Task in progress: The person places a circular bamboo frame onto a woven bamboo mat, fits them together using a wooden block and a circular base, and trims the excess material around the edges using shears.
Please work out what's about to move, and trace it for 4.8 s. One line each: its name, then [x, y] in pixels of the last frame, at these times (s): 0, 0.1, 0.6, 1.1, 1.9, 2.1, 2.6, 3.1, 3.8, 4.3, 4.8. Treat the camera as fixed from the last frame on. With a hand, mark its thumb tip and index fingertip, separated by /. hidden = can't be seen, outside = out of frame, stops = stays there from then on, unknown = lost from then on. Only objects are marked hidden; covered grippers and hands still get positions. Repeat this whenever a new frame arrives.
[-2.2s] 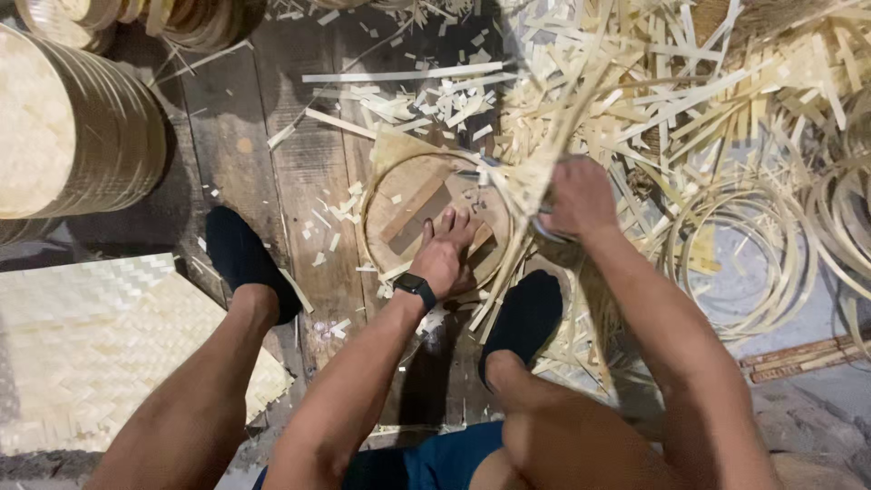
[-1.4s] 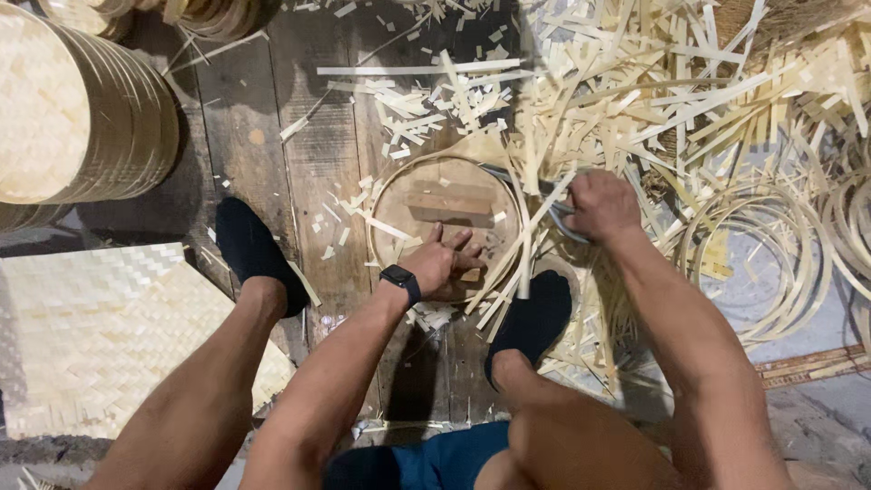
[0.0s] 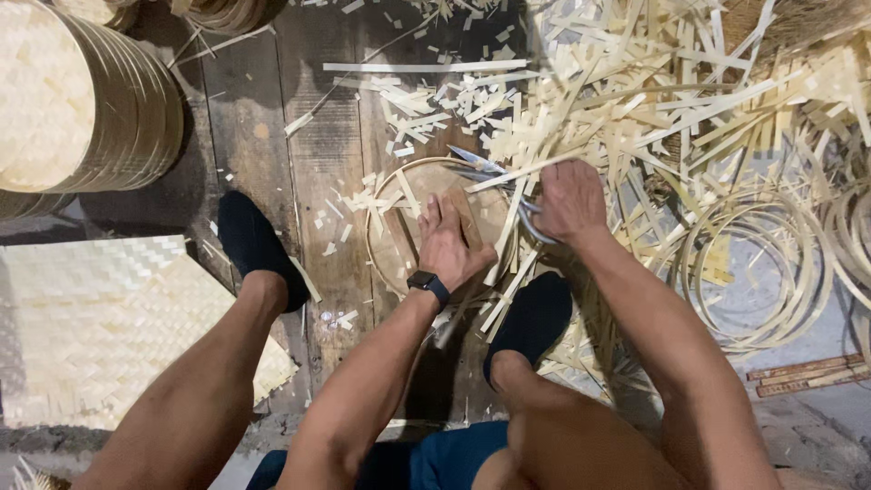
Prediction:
metal shears: [512, 188] [517, 190] [518, 191] [522, 193] [579, 183] [638, 154] [606, 167] stops
round wooden base with two battens: [441, 230] [438, 228] [435, 231] [438, 233] [438, 230] [436, 235] [438, 234] [440, 246] [432, 250] [438, 236] [432, 227]
round woven bamboo tray: [441, 230] [438, 228] [436, 231] [438, 233] [438, 230] [436, 235] [437, 235] [438, 248] [433, 250] [440, 235] [434, 227]
left hand: [488, 251]/[440, 197] [484, 257]/[445, 199] [471, 276]/[459, 209] [462, 281]/[472, 217] [450, 282]/[480, 233] [474, 266]/[489, 235] [470, 170]/[457, 152] [478, 190]/[463, 179] [368, 233]/[362, 230] [356, 236]/[362, 245] [398, 273]/[404, 268]
right hand: [531, 202]/[554, 185] [543, 204]/[556, 190] [547, 203]/[560, 195] [548, 207]/[559, 197] [575, 190]/[590, 171] [603, 172]/[655, 173] [503, 240]/[513, 235] [504, 241]/[510, 248] [495, 259]/[507, 266] [496, 259]/[494, 259] [491, 251]/[492, 264]

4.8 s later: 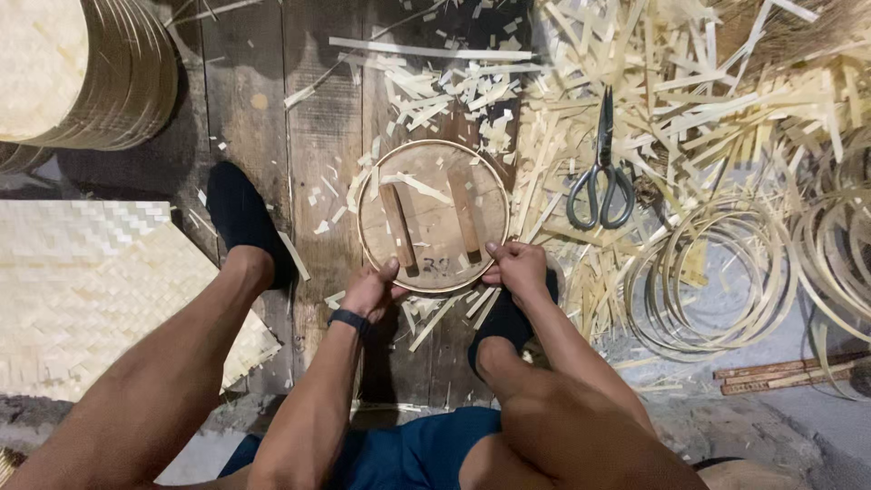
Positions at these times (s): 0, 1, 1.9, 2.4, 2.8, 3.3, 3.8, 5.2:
round wooden base with two battens: [433, 216] [475, 205] [476, 205] [466, 240] [437, 201] stops
round woven bamboo tray: [433, 216] [469, 185] [386, 174] [450, 196] [451, 186] [150, 68] outside outside
square woven bamboo mat: [152, 313] [152, 313] [152, 313] [152, 313] [152, 313] [152, 313] [152, 313] [171, 325]
left hand: [393, 261]/[399, 256] [436, 224]/[429, 185] [288, 120]/[302, 134] [401, 136]/[387, 118] [485, 266]/[499, 234] [201, 184]/[208, 164] [89, 130]/[68, 91] [171, 363]/[115, 397]
right hand: [489, 245]/[488, 258] [456, 224]/[464, 218] [498, 229]/[487, 209] [533, 262]/[527, 250] [529, 262]/[524, 253] [534, 251]/[530, 244] [533, 243]/[531, 239] [473, 266]/[468, 268]

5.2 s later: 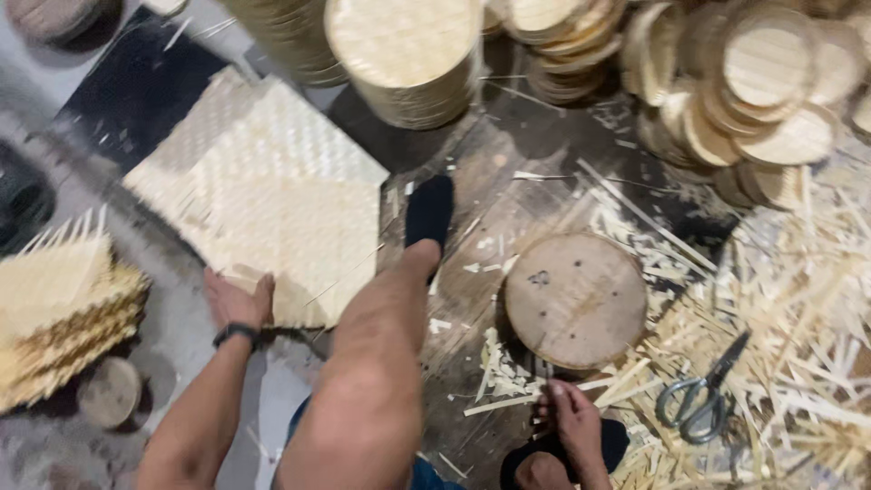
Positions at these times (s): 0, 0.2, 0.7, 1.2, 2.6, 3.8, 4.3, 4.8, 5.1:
square woven bamboo mat: [302, 252] [313, 253] [328, 238] [609, 288] [569, 306] [564, 314] stops
circular bamboo hoop: hidden hidden hidden hidden hidden [696, 429] [658, 404] [624, 395] [622, 391]
left hand: [270, 278]/[207, 269] [267, 274]/[226, 266] [289, 239]/[290, 219] [535, 264]/[529, 249] [519, 356]/[563, 332] [660, 296]/[651, 302] [608, 282]/[585, 310] [598, 276]/[596, 304] [593, 276]/[570, 291]
right hand: [555, 388]/[544, 385] [555, 387]/[547, 385] [571, 387]/[561, 381] [658, 383]/[650, 367] [607, 357]/[614, 361] outside [835, 440]/[776, 447] [782, 425]/[723, 426] [765, 415]/[754, 467]

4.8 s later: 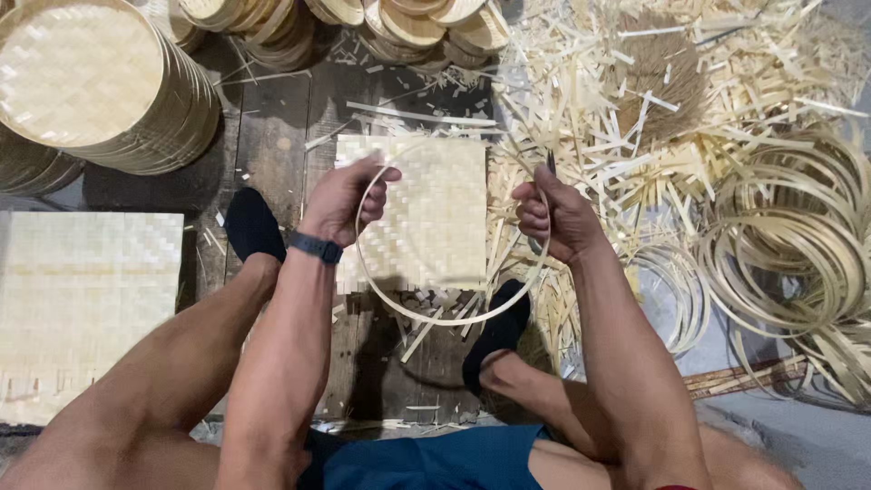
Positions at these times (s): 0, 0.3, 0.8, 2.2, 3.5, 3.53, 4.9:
circular bamboo hoop: [453, 229] [452, 227] [442, 201] [402, 207] [410, 206] [410, 206] [406, 213]
left hand: [369, 155]/[384, 177] [372, 158]/[363, 183] [341, 158]/[348, 186] [336, 210]/[327, 207] [400, 142]/[398, 142] [400, 142]/[398, 142] [383, 135]/[375, 155]
right hand: [553, 165]/[527, 197] [543, 167]/[559, 208] [550, 167]/[545, 206] [464, 204]/[470, 197] [368, 274]/[371, 229] [368, 275]/[372, 230] [436, 153]/[438, 175]

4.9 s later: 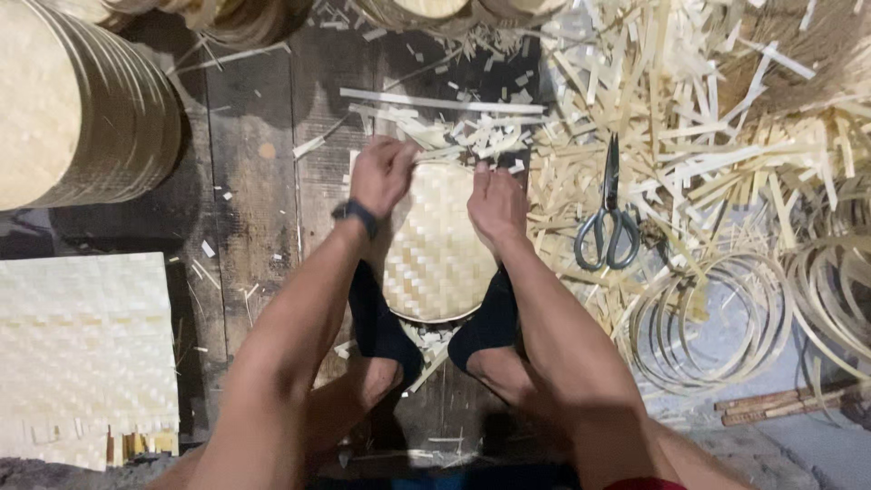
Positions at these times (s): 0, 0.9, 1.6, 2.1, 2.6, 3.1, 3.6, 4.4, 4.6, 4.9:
metal shears: [608, 212] [608, 212] [608, 212] [608, 212] [597, 220] [593, 266] [532, 274] [546, 235] [533, 223] [524, 217]
round wooden base with two battens: hidden hidden [424, 228] [447, 254] [442, 229] [457, 236] [448, 241] [453, 244] [449, 247] [453, 252]
square woven bamboo mat: [440, 238] [434, 245] [424, 221] [447, 254] [442, 233] [456, 243] [447, 244] [452, 246] [448, 249] [452, 255]
circular bamboo hoop: [440, 242] [434, 245] [423, 227] [447, 254] [442, 229] [456, 235] [448, 241] [453, 243] [449, 247] [453, 252]
left hand: [412, 153]/[402, 171] [307, 249]/[308, 251] [280, 226]/[304, 215] [396, 231]/[364, 205] [489, 235]/[435, 181] [500, 263]/[429, 192] [495, 253]/[426, 199] [497, 275]/[436, 198] [493, 283]/[436, 199] [483, 293]/[450, 202]
right hand: [479, 168]/[481, 189] [670, 294]/[687, 277] [551, 249]/[528, 238] [546, 259]/[545, 253] [583, 262]/[613, 243] [569, 283]/[587, 297] [530, 290]/[558, 281] [551, 250]/[573, 236] [548, 247]/[568, 243] [545, 235]/[567, 223]

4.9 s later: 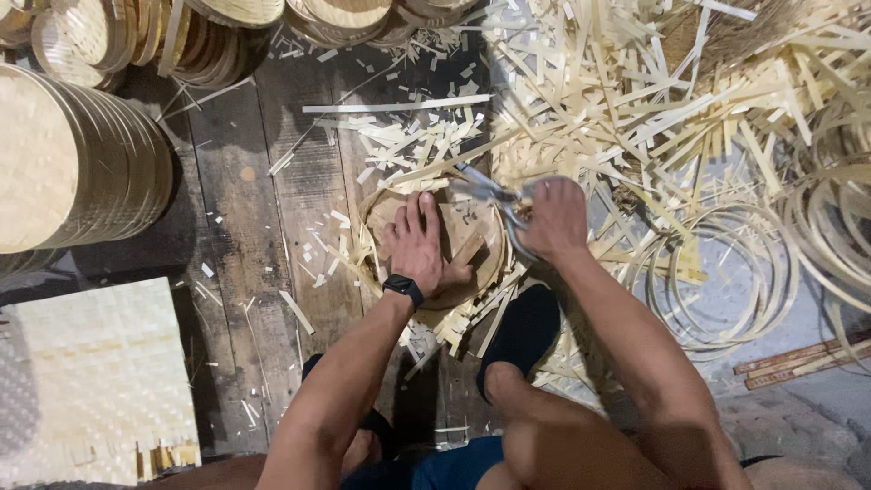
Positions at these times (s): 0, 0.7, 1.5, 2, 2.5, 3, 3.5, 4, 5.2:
metal shears: [504, 201] [537, 213] [513, 211] [523, 207] [524, 213] [512, 210] [511, 210] [506, 209] [479, 202]
round wooden base with two battens: [433, 241] [440, 244] [437, 245] [433, 250] [428, 251] [422, 254] [419, 249] [423, 250] [413, 248]
square woven bamboo mat: [433, 244] [440, 244] [435, 245] [430, 248] [425, 248] [422, 251] [419, 246] [423, 250] [413, 248]
circular bamboo hoop: [433, 241] [440, 244] [437, 245] [433, 250] [428, 251] [422, 254] [419, 249] [423, 250] [413, 248]
left hand: [469, 275]/[421, 195] [483, 269]/[440, 199] [467, 290]/[454, 210] [479, 242]/[421, 201] [472, 273]/[447, 211] [460, 283]/[457, 227] [452, 290]/[468, 245] [447, 304]/[461, 280] [462, 245]/[407, 216]
right hand: [525, 214]/[544, 199] [554, 222]/[567, 213] [534, 215]/[543, 206] [542, 214]/[556, 217] [539, 219]/[554, 214] [535, 224]/[551, 209] [539, 230]/[550, 210] [524, 224]/[534, 211] [500, 214]/[520, 207]

